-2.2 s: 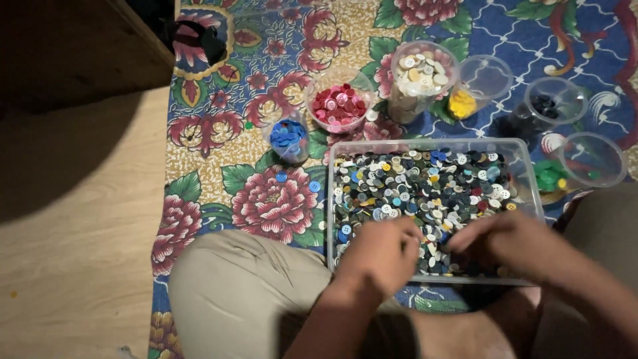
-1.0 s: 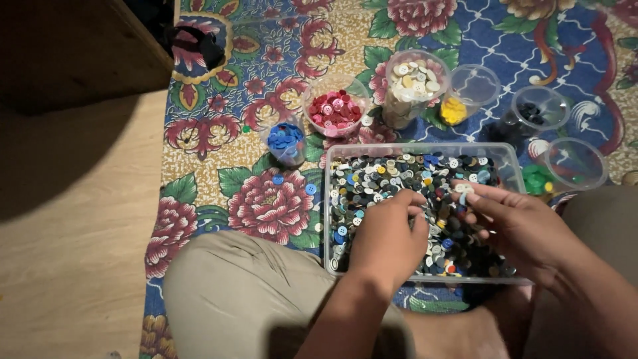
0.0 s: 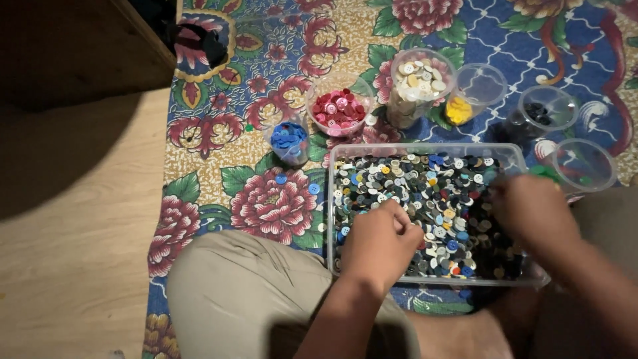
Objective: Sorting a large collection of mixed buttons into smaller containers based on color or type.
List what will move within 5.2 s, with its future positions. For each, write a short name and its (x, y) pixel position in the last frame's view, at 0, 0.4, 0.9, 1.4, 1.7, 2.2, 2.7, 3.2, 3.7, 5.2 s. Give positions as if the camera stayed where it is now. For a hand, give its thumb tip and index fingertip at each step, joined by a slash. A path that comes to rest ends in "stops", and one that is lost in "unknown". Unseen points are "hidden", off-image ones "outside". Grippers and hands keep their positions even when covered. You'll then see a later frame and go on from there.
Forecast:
dark green button: (483, 192) (487, 189) (491, 185) (497, 179) hidden hidden hidden hidden hidden hidden
left hand: (412, 232)/(405, 239) (396, 230)/(395, 222) (407, 228)/(402, 205) (432, 235)/(437, 213) (428, 226)/(433, 212) (423, 210)/(419, 203) (403, 260)/(405, 268) (377, 209)/(371, 213) (416, 235)/(407, 210) (393, 257)/(398, 246)
right hand: (504, 201)/(497, 195) (490, 181)/(495, 180) (496, 188)/(484, 188) (505, 191)/(494, 173) (610, 161)/(617, 145) (448, 242)/(448, 214) (464, 268)/(443, 262) (499, 256)/(478, 253) (479, 250)/(451, 213) (455, 229)/(457, 214)

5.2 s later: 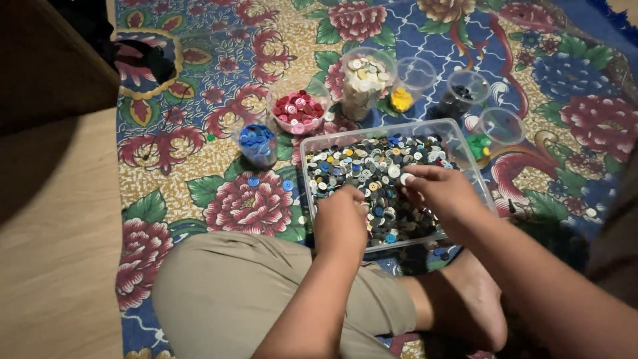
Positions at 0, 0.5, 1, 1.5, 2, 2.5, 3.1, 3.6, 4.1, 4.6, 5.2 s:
white button: (407, 179) (383, 184) (388, 174) (382, 76) hidden hidden hidden hidden hidden hidden hidden
left hand: (363, 213)/(365, 205) (375, 184)/(365, 180) (378, 169)/(368, 163) (381, 212)/(365, 201) (394, 220)/(374, 214) (394, 212)/(384, 211) (386, 216)/(367, 212) (382, 177)/(356, 172) (353, 196)/(310, 193) (332, 186)/(302, 195) (337, 196)/(330, 195)
right hand: (408, 181)/(407, 171) (391, 178)/(386, 175) (395, 164)/(385, 165) (394, 69)/(387, 73) (398, 109)/(392, 115) (402, 199)/(402, 191) (389, 215)/(393, 190) (387, 154)/(384, 143) (391, 235)/(385, 211) (404, 220)/(387, 215) (388, 180)/(383, 161)

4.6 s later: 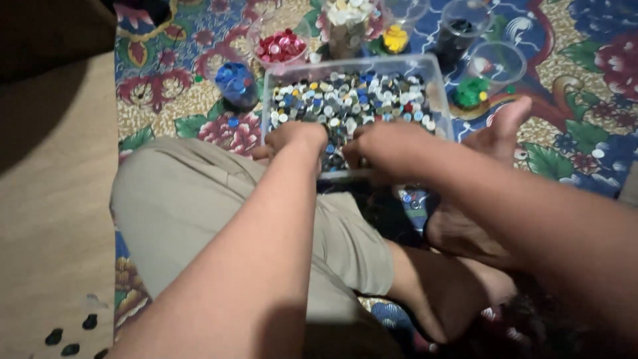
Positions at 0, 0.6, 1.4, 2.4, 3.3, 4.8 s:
left hand: (311, 138)/(283, 146) (321, 151)/(318, 150) (358, 147)/(321, 136) (353, 122)/(328, 106) (339, 141)/(339, 125) (357, 126)/(355, 110)
right hand: (378, 176)/(361, 170) (367, 133)/(370, 114) (385, 131)/(383, 122) (386, 113)/(382, 103) (380, 139)/(375, 124) (413, 92)/(403, 94)

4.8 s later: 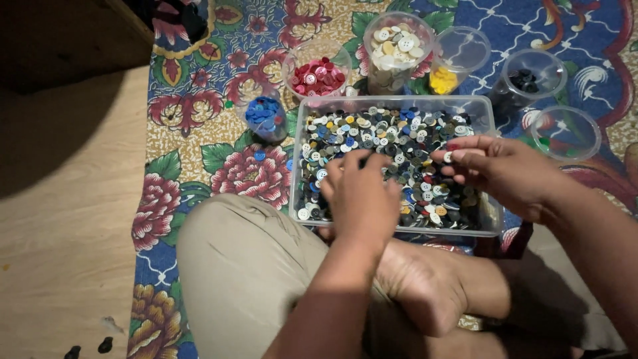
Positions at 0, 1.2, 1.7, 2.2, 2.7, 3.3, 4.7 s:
left hand: (390, 186)/(389, 166) (382, 211)/(380, 194) (392, 209)/(392, 190) (396, 205)/(395, 186) (400, 199)/(403, 182) (403, 197)/(404, 199) (417, 192)/(408, 197)
right hand: (459, 155)/(446, 151) (395, 158)/(387, 145) (443, 168)/(453, 157) (457, 167)/(452, 152) (435, 189)/(436, 178) (469, 181)/(452, 176) (446, 204)/(443, 209)

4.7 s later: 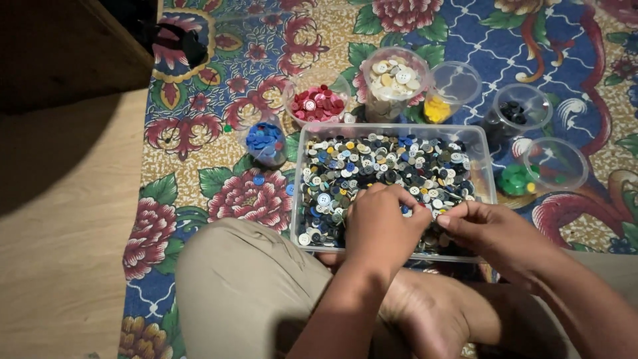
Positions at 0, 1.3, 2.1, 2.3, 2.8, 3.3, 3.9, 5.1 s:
left hand: (421, 212)/(412, 217) (362, 213)/(351, 193) (364, 210)/(357, 182) (365, 224)/(364, 195) (396, 232)/(397, 206) (389, 234)/(390, 212) (375, 233)/(376, 211) (379, 237)/(378, 215)
right hand: (447, 223)/(445, 228) (371, 116)/(361, 115) (418, 214)/(415, 199) (429, 229)/(414, 217) (462, 210)/(453, 185) (425, 166)/(428, 158) (421, 165)/(422, 171) (470, 163)/(453, 168)

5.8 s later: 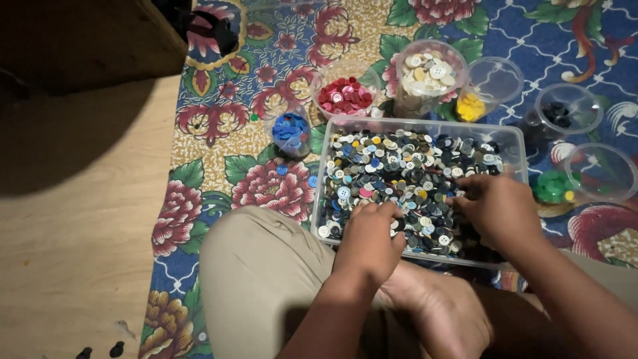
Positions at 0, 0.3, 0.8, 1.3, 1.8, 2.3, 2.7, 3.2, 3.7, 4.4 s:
left hand: (396, 239)/(398, 217) (395, 239)/(396, 218) (398, 232)/(397, 215) (397, 238)/(393, 228) (388, 240)/(390, 223) (385, 237)/(385, 219) (405, 235)/(392, 196) (394, 188)/(397, 169) (392, 240)/(395, 227) (403, 227)/(370, 190)
right hand: (457, 204)/(466, 187) (464, 199)/(463, 196) (484, 177)/(457, 175) (384, 167)/(363, 158) (300, 87)/(289, 105) (423, 162)/(413, 160) (420, 223)/(423, 198) (487, 204)/(486, 185) (440, 224)/(437, 210) (431, 248)/(446, 213)

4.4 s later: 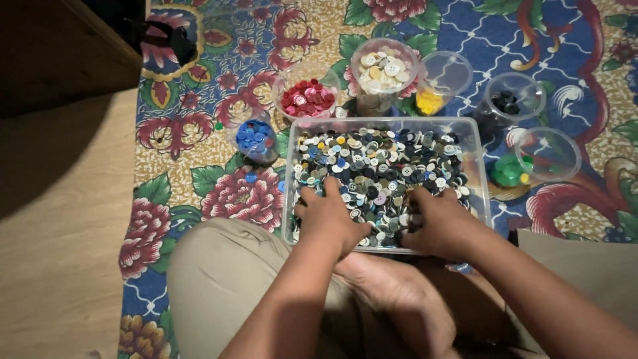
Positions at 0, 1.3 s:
left hand: (367, 223)/(334, 189) (382, 234)/(385, 215)
right hand: (399, 241)/(411, 205) (423, 231)/(422, 220)

